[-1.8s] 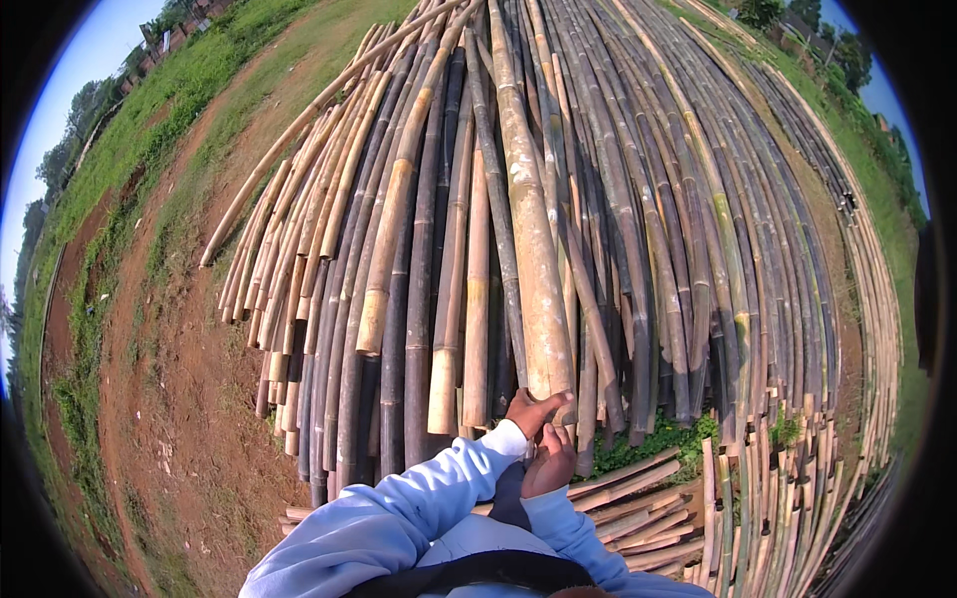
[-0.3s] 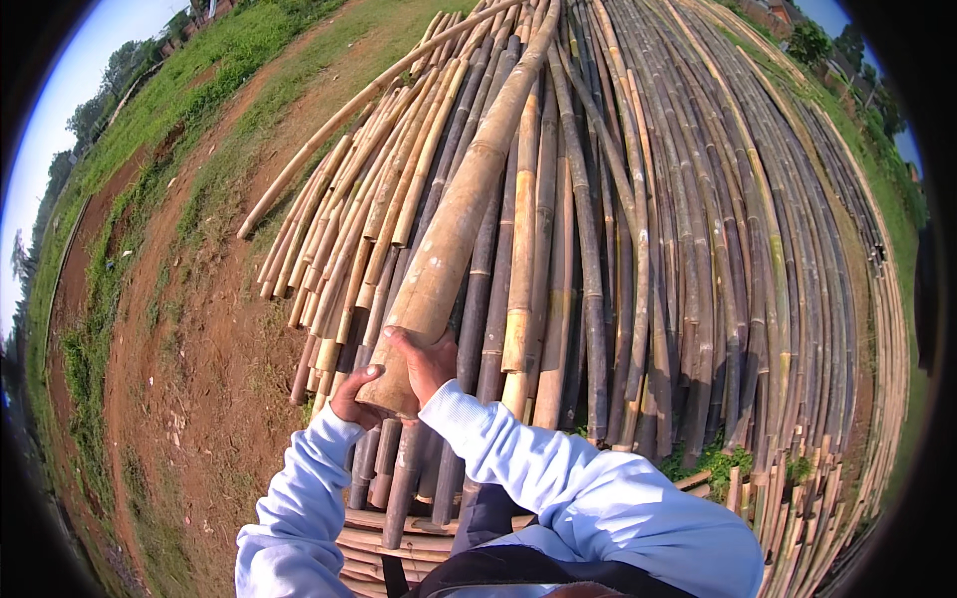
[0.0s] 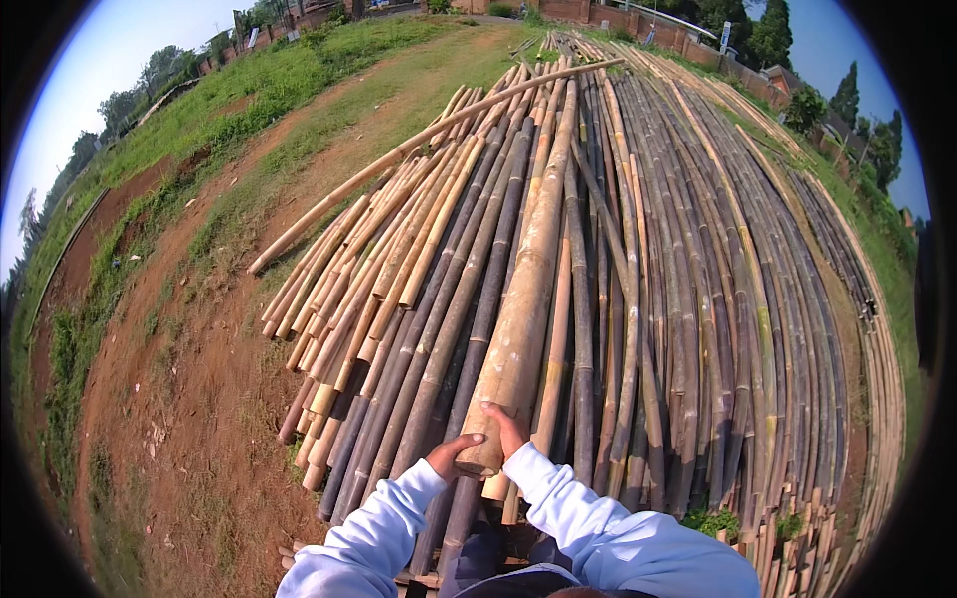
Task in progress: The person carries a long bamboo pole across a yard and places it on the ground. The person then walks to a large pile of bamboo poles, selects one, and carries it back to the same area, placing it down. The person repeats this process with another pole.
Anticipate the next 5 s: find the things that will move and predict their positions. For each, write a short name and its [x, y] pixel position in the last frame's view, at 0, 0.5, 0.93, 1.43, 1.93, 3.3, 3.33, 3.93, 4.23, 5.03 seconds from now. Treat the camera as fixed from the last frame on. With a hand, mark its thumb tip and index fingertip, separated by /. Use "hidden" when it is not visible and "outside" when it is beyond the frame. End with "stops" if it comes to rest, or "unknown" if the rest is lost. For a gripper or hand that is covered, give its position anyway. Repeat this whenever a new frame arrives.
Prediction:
thick mottled tan bamboo pole: [537, 254] [573, 301] [577, 310] [582, 299] [588, 296] [594, 274] [595, 272] [585, 281] [582, 276] [580, 254]
left hand: [478, 438]/[490, 442] [557, 481]/[551, 482] [562, 480]/[549, 478] [549, 481]/[549, 487] [456, 536]/[452, 529] outside outside outside outside outside
right hand: [488, 405]/[487, 404] [557, 444]/[551, 445] [561, 446]/[560, 445] [580, 442]/[580, 450] [578, 440]/[585, 445] [576, 425]/[603, 433] [577, 424]/[605, 433] [558, 442]/[597, 435] [557, 446]/[592, 434] [556, 445]/[585, 438]

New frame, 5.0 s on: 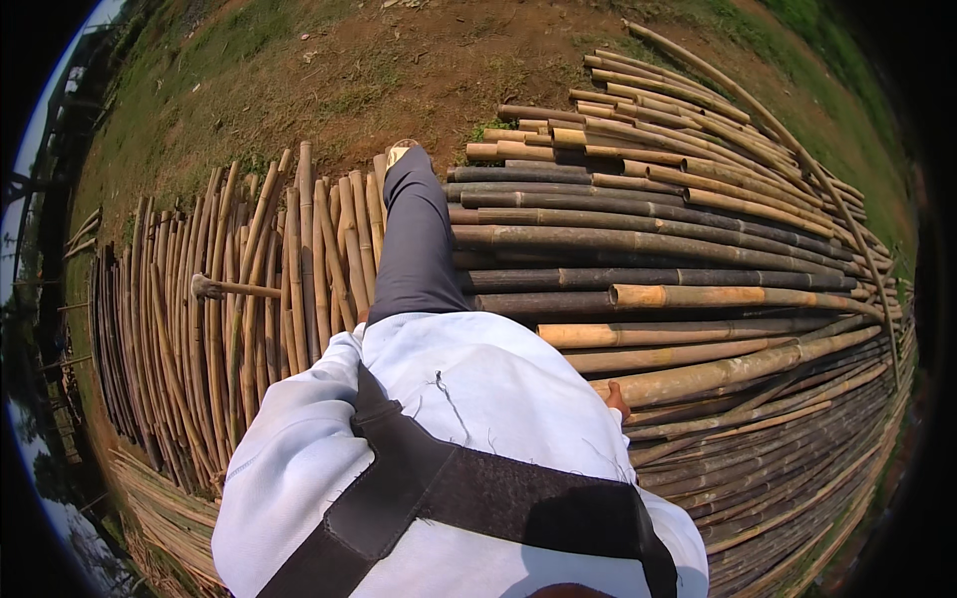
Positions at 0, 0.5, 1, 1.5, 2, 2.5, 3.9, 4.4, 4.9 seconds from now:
thick mottled tan bamboo pole: [760, 363] [772, 370] [800, 339] stops
long pale bamboo pole: [800, 152] [800, 152] [800, 152] [800, 152] [800, 152] [800, 152] [800, 152] [711, 91] [715, 90]
left hand: [375, 311]/[374, 313] [401, 236]/[398, 240] [376, 65]/[376, 70] outside [437, 5]/[436, 11] outside [677, 24]/[674, 25] [700, 73]/[694, 76] [705, 71]/[700, 75]
right hand: [611, 381]/[615, 406] [635, 375]/[637, 413] [584, 149]/[607, 172] [528, 177]/[535, 194] [579, 1]/[580, 3] [547, 25]/[548, 32] [651, 14]/[644, 15] [697, 80]/[688, 82] [699, 79]/[685, 75]

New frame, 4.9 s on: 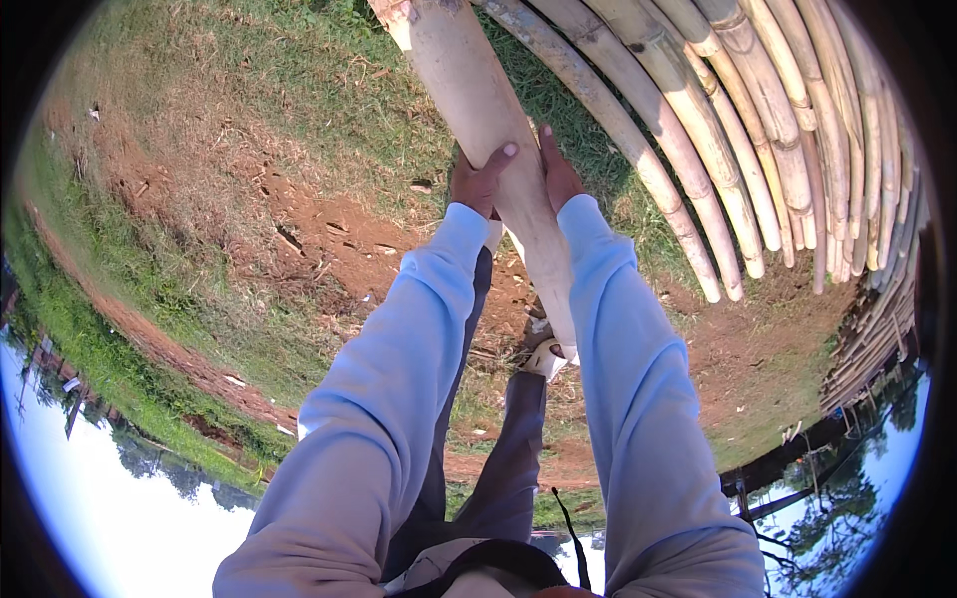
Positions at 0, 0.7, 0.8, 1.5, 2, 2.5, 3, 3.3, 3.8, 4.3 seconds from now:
long pale bamboo pole: [456, 67] hidden hidden hidden [886, 446] [821, 430] [838, 458] [846, 448] [832, 461] [822, 469]
left hand: [512, 148]/[496, 138] [671, 338]/[649, 235] [696, 453]/[684, 330] [669, 517]/[697, 490] [721, 467]/[737, 445] [745, 470]/[750, 453] [767, 467]/[774, 450] [778, 461]/[786, 443] [788, 460]/[778, 448] [788, 471]/[785, 458]
right hand: [541, 131]/[532, 157] [626, 488]/[720, 352] [638, 533]/[724, 425] [667, 547]/[705, 511] [715, 533]/[744, 497] [732, 511]/[753, 481] [765, 498]/[776, 473] [778, 481]/[787, 457] [778, 473]/[785, 452] [778, 478]/[785, 460]

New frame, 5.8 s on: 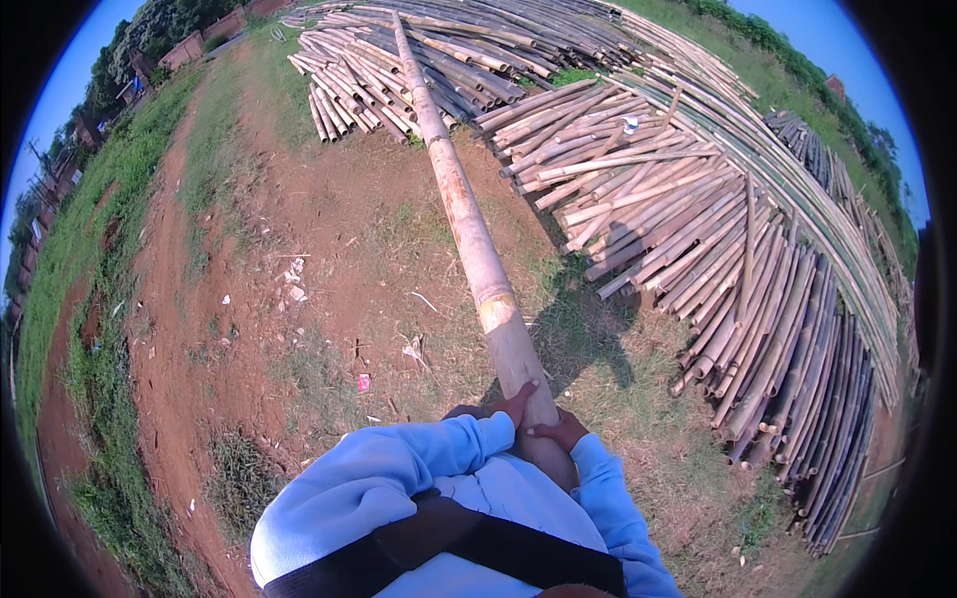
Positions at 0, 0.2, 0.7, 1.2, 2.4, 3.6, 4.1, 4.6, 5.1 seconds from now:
long pale bamboo pole: [447, 164] [445, 195] [399, 276] [385, 424] [535, 577] outside outside hidden hidden
left hand: [534, 379]/[524, 397] [542, 438]/[535, 448] [482, 522]/[490, 522] [419, 575]/[446, 568] outside outside outside unknown
right hand: [529, 431]/[541, 414] [537, 488]/[550, 466] [468, 571]/[501, 540] outside outside outside outside unknown

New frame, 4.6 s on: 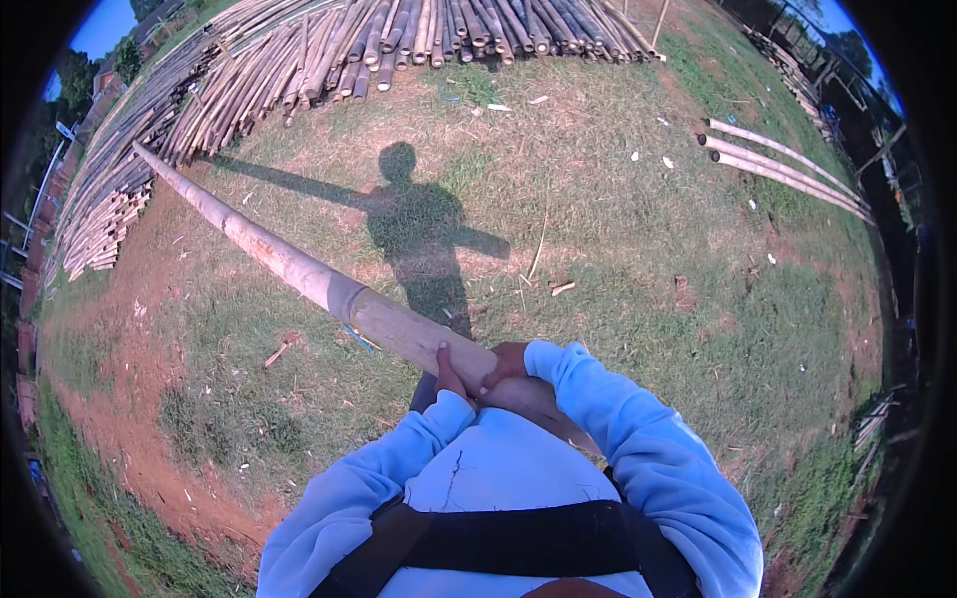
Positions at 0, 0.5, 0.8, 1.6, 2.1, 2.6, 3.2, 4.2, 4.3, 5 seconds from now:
long pale bamboo pole: [254, 241] [317, 177] [351, 152] [550, 112] [615, 104] [717, 105] [755, 116] [811, 143] [810, 140] [825, 143]
left hand: [441, 345]/[469, 347] [504, 281]/[515, 299] [571, 263]/[577, 281] [687, 221]/[686, 237] [719, 195]/[715, 212] [759, 177]/[752, 189] [782, 176]/[777, 186] [820, 183]/[815, 189] [820, 183]/[816, 189] [829, 180]/[825, 188]
right hand: [486, 391]/[492, 370] [553, 313]/[545, 300] [620, 291]/[604, 277] [720, 246]/[700, 239] [749, 211]/[732, 207] [782, 195]/[767, 190] [806, 191]/[793, 188] [835, 193]/[824, 187] [835, 193]/[825, 188] [843, 187]/[834, 183]

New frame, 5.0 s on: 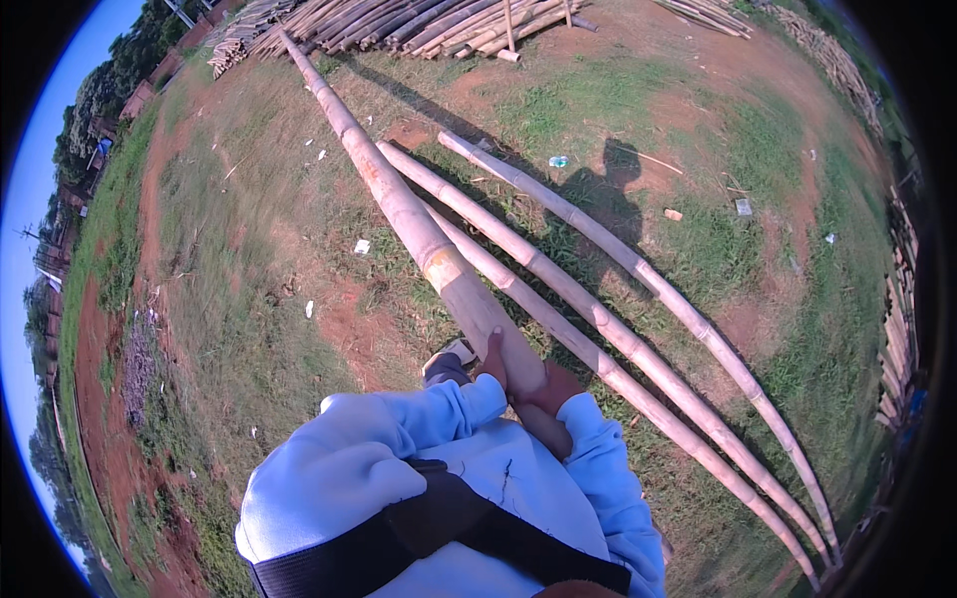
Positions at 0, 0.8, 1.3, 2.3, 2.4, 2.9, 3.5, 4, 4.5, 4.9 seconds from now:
long pale bamboo pole: [366, 157] [562, 245] [660, 305] [751, 523] [749, 530] [797, 569] [784, 587] [808, 589] [820, 581] [811, 594]
left hand: [496, 334]/[510, 356] [672, 433]/[672, 439] [724, 455]/[716, 460] [776, 560]/[769, 554] [768, 570]/[758, 569] [776, 583]/[767, 576] [791, 591]/[781, 586] [804, 582]/[790, 581] unknown
right hand: [514, 403]/[542, 376] [693, 489]/[701, 454] [739, 503]/[744, 474] [778, 588]/[788, 558] [775, 597]/[781, 568] outside/[769, 587] outside/[786, 588] [802, 597]/[800, 582] unknown

